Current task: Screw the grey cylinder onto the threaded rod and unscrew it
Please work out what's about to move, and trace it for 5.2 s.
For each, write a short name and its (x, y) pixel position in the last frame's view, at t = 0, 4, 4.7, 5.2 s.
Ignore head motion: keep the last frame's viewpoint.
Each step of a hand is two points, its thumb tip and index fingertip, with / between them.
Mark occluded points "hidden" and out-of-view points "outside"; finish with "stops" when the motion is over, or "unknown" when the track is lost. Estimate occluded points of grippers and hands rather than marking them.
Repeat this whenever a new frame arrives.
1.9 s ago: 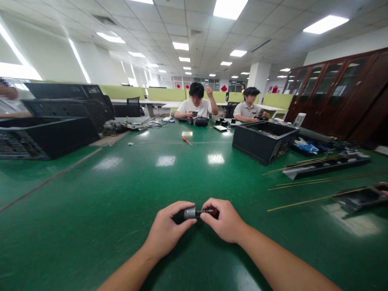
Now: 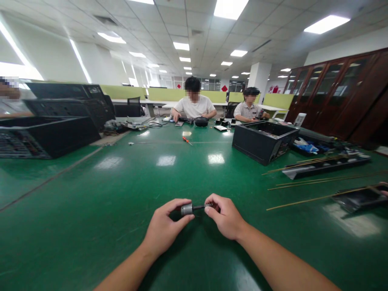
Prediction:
right hand: (207, 208)/(205, 210) (203, 213)/(198, 208) (201, 214)/(196, 209) (211, 216)/(204, 197)

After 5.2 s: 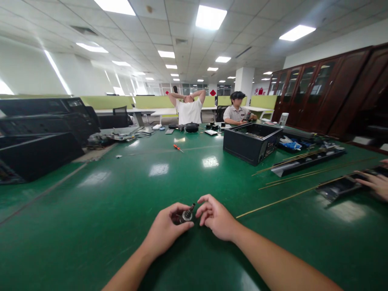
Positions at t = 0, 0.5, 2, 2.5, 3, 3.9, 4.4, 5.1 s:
grey metal cylinder with threaded rod: (187, 215) (189, 224) (190, 226) (190, 225) (189, 225) stops
left hand: (193, 223)/(191, 213) (190, 231)/(190, 221) (189, 232)/(190, 222) (190, 231)/(189, 222) (190, 230)/(190, 222) (189, 230)/(189, 221) stops
right hand: (206, 224)/(198, 205) (202, 230)/(193, 220) (196, 229)/(194, 227) (195, 229)/(195, 227) (195, 228)/(195, 226) (196, 227)/(196, 225) (197, 226)/(197, 225) (198, 224)/(198, 223)

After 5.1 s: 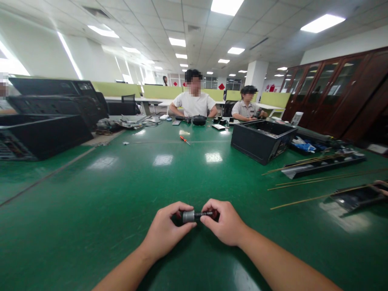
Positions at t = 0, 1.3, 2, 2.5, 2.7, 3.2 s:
right hand: (203, 219)/(204, 218) (206, 215)/(207, 214) (209, 213)/(209, 213) stops

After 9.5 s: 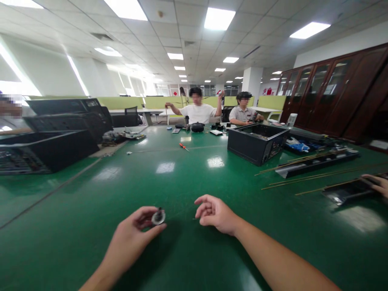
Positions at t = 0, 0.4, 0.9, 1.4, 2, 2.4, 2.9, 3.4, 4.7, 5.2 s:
grey metal cylinder with threaded rod: (158, 217) (196, 224) (195, 215) stops
left hand: (165, 223)/(160, 214) (198, 232)/(199, 218) (195, 222)/(196, 212) stops
right hand: (199, 226)/(196, 206) (211, 229)/(199, 209) (202, 226)/(197, 213) (199, 219)/(199, 219) (201, 221)/(198, 215) (201, 221)/(199, 217) stops

